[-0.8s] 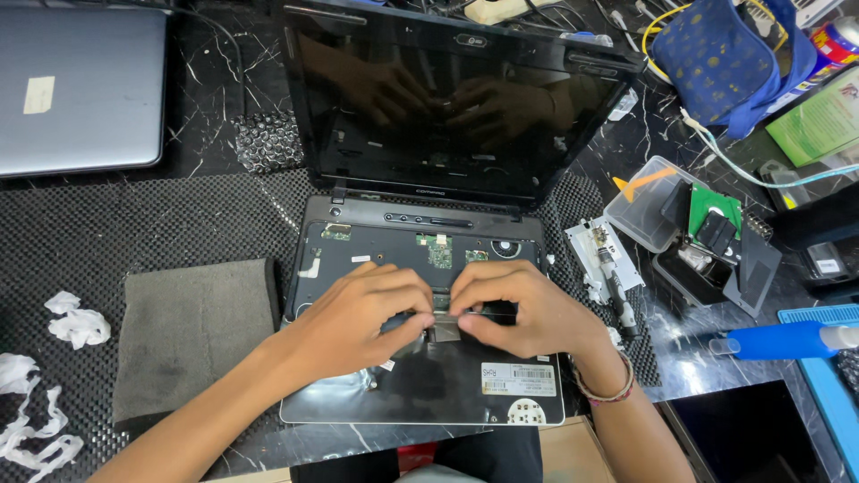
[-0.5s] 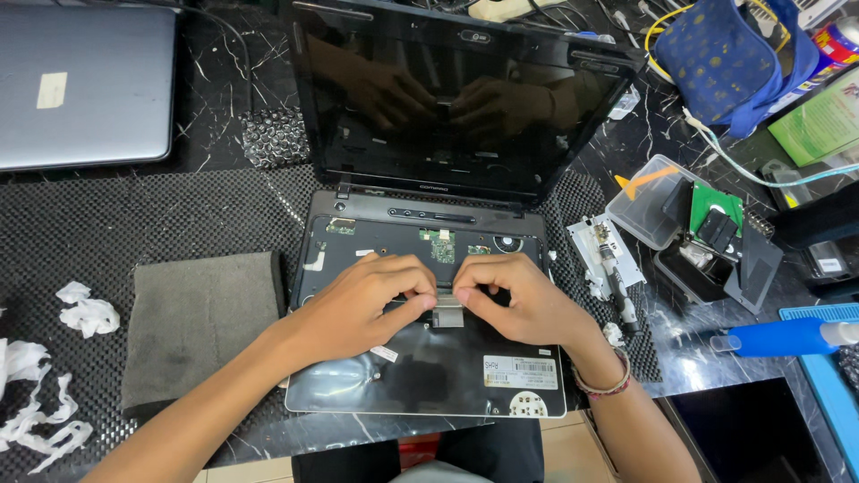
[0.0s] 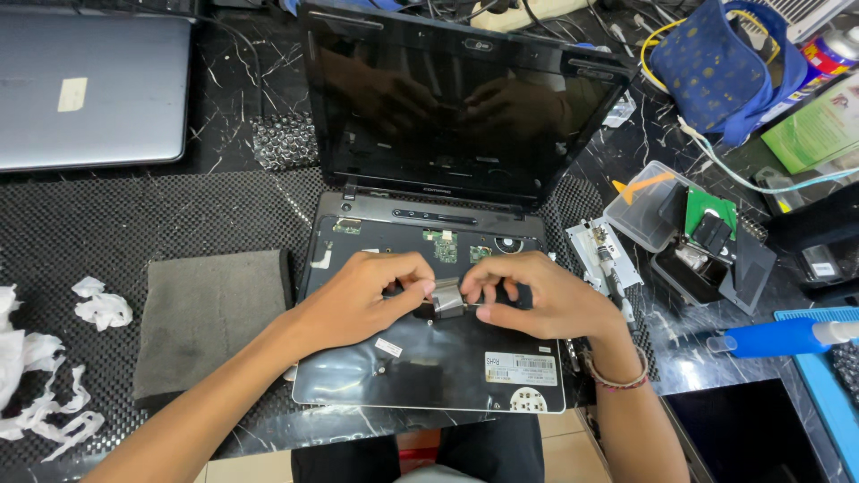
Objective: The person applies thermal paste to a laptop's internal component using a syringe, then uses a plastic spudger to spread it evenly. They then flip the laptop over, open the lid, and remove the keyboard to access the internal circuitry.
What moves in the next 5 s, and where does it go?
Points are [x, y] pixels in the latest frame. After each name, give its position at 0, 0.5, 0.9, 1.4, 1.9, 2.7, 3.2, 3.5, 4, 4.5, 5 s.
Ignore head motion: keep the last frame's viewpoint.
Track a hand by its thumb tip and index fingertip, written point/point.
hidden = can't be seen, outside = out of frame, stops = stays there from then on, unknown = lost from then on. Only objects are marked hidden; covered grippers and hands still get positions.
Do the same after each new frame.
laptop keyboard with shiny black backing: [431, 354] [435, 339] [459, 266] [496, 251] [547, 264] [543, 246] [526, 260] [531, 269] [539, 260] [549, 263] [505, 280]
left hand: [430, 287]/[417, 308] [416, 258]/[421, 271] [366, 197]/[343, 158] [451, 259]/[471, 227] [442, 196]/[494, 205] [458, 295]/[455, 194] [453, 302]/[463, 208] [454, 303]/[465, 216] [469, 296]/[459, 186] [480, 315]/[433, 158] [478, 314]/[517, 231]
right hand: [478, 310]/[467, 301] [503, 282]/[488, 297] [552, 245]/[535, 269] [516, 335]/[513, 320] [549, 316]/[572, 335] [685, 311]/[708, 248] [563, 319]/[631, 241] [565, 322]/[637, 240] [567, 322]/[644, 242] [575, 320]/[658, 250] [523, 358]/[586, 278]

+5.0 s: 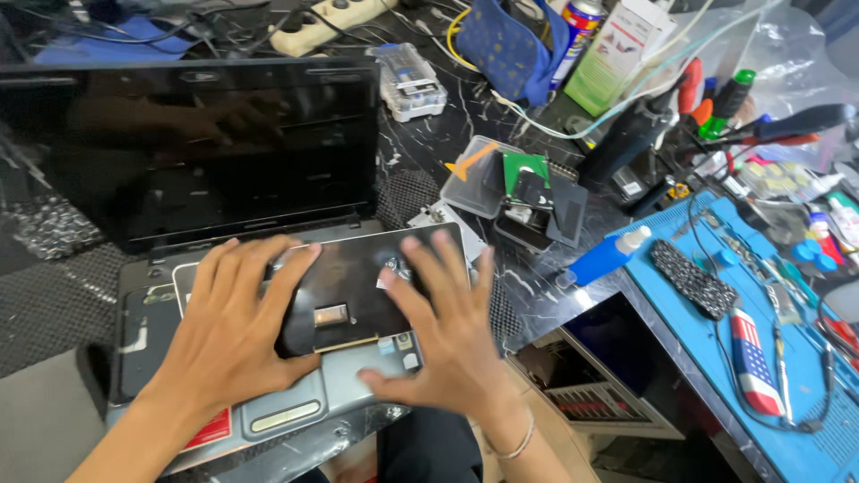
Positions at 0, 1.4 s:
laptop keyboard with shiny black backing: [326, 298] [316, 331]
left hand: [317, 339]/[312, 248] [312, 387]/[298, 296]
right hand: [355, 370]/[384, 274] [386, 335]/[395, 326]

